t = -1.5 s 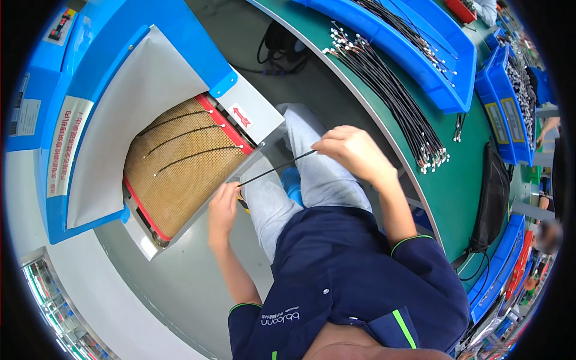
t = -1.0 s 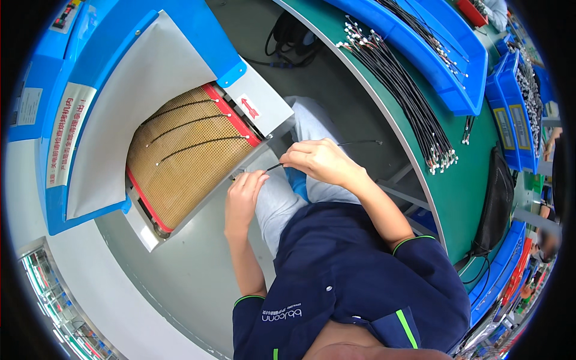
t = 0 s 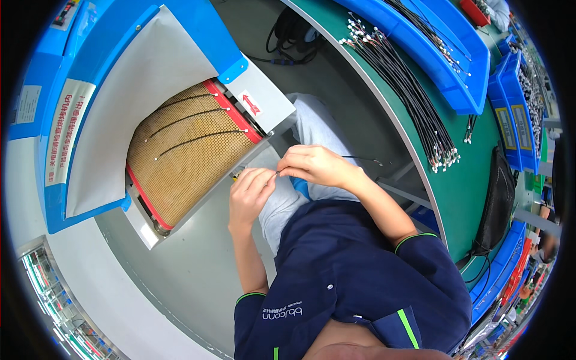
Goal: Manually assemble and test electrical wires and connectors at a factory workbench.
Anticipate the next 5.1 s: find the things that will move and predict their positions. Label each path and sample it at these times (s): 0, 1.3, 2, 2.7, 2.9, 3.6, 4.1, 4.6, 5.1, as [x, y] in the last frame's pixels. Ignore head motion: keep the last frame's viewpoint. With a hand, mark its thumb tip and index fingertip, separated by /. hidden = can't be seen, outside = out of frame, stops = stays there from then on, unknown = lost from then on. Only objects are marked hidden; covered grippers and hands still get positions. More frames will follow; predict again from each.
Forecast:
black cable with white connectors: [311, 162] [269, 155] [262, 161] [259, 163] [257, 168] [244, 165] [188, 150] [192, 147] [192, 140]
left hand: [271, 177]/[270, 171] [209, 189]/[207, 186] [202, 200]/[200, 198] [200, 202]/[198, 201] [199, 204]/[197, 202] [192, 205]/[189, 203] [164, 172]/[162, 171] [164, 169]/[156, 161] [186, 180]/[175, 170]
right hand: [284, 176]/[282, 166] [327, 138]/[325, 132] [330, 140]/[323, 132] [322, 138]/[322, 134] [324, 143]/[324, 139] [315, 149]/[314, 145] [246, 139]/[249, 135] [278, 123]/[277, 111] [417, 94]/[425, 94]

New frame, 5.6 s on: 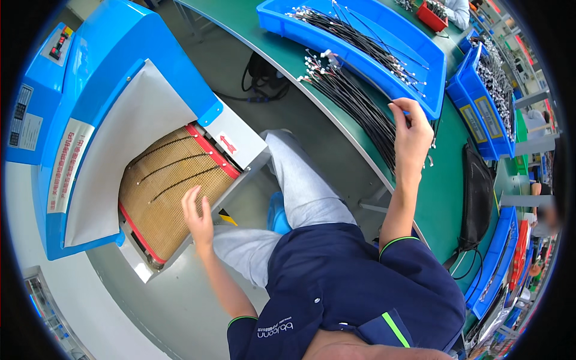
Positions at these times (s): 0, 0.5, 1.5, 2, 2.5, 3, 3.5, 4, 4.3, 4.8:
black cable with white connectors: [383, 94] [338, 122] [280, 192] [278, 191] [274, 192] [261, 190] [244, 189] [241, 195] [224, 195] [186, 184]
left hand: [204, 199]/[197, 188] [254, 181]/[237, 160] [264, 221]/[259, 217] [258, 217]/[253, 211] [255, 218]/[251, 211] [235, 220]/[233, 215] [204, 228]/[200, 226] [200, 233]/[198, 231] [184, 226]/[181, 223] [153, 207]/[150, 205]
right hand: [394, 105]/[397, 103] [365, 128]/[358, 119] [271, 212]/[264, 209] [267, 213]/[262, 209] [270, 208]/[269, 202] [286, 191]/[283, 185] [301, 169]/[300, 163] [300, 175]/[301, 172] [280, 181]/[283, 176] [223, 175]/[222, 167]

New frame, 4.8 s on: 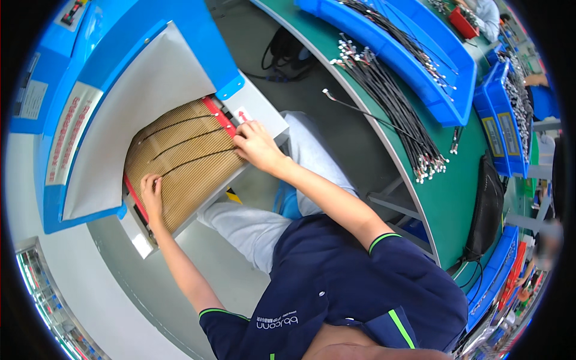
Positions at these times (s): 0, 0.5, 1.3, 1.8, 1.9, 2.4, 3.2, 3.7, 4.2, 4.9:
black cable with white connectors: [198, 157] [187, 139] stops
black cable with white connectors: [378, 119] [378, 120] [322, 172] [315, 173] [315, 172] [315, 172] [305, 176] [305, 175] [264, 177] [260, 184]
left hand: [159, 179]/[157, 177] [164, 183]/[156, 174] [265, 185]/[265, 180] [271, 194]/[266, 188] [272, 195]/[267, 189] [273, 194]/[269, 187] [269, 190]/[269, 184] [265, 192]/[266, 186] [209, 207]/[205, 203] [202, 215]/[199, 211]
right hand: [238, 151]/[237, 143] [383, 125]/[390, 118] [297, 180]/[297, 172] [284, 187]/[279, 181] [283, 190]/[276, 184] [284, 191]/[281, 186] [282, 188]/[279, 181] [284, 186]/[282, 180] [323, 161]/[320, 154] [320, 162]/[317, 156]

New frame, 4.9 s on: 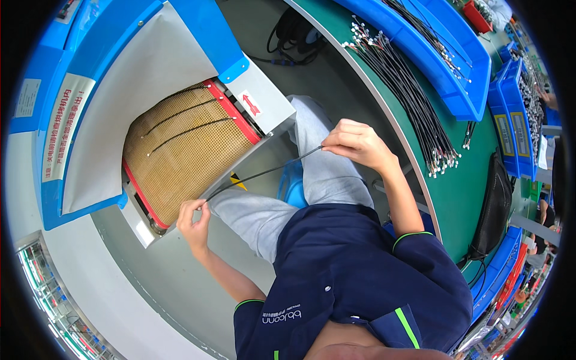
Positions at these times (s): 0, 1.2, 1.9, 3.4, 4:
black cable with white connectors: [265, 172] [258, 173] [256, 178] [250, 175] [205, 144]
right hand: [329, 151]/[326, 144] [320, 148]/[319, 139] [317, 156]/[317, 151] [312, 156]/[314, 150] [255, 140]/[256, 136]

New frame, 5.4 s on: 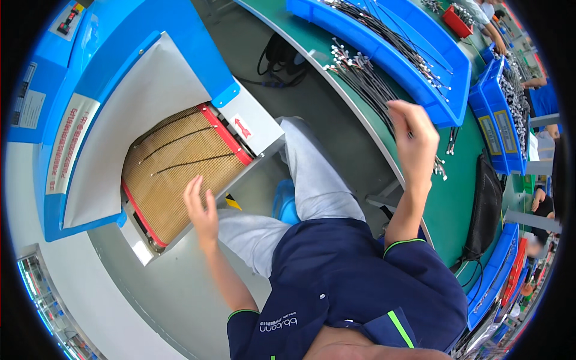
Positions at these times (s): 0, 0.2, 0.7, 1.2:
black cable with white connectors: [383, 108] [309, 170] [309, 176] [314, 180]
left hand: [207, 192]/[199, 177] [234, 185]/[223, 168] [253, 229]/[254, 203] outside
right hand: [394, 113]/[393, 105] [316, 174]/[313, 167] [275, 192]/[274, 186] [282, 192]/[280, 186]

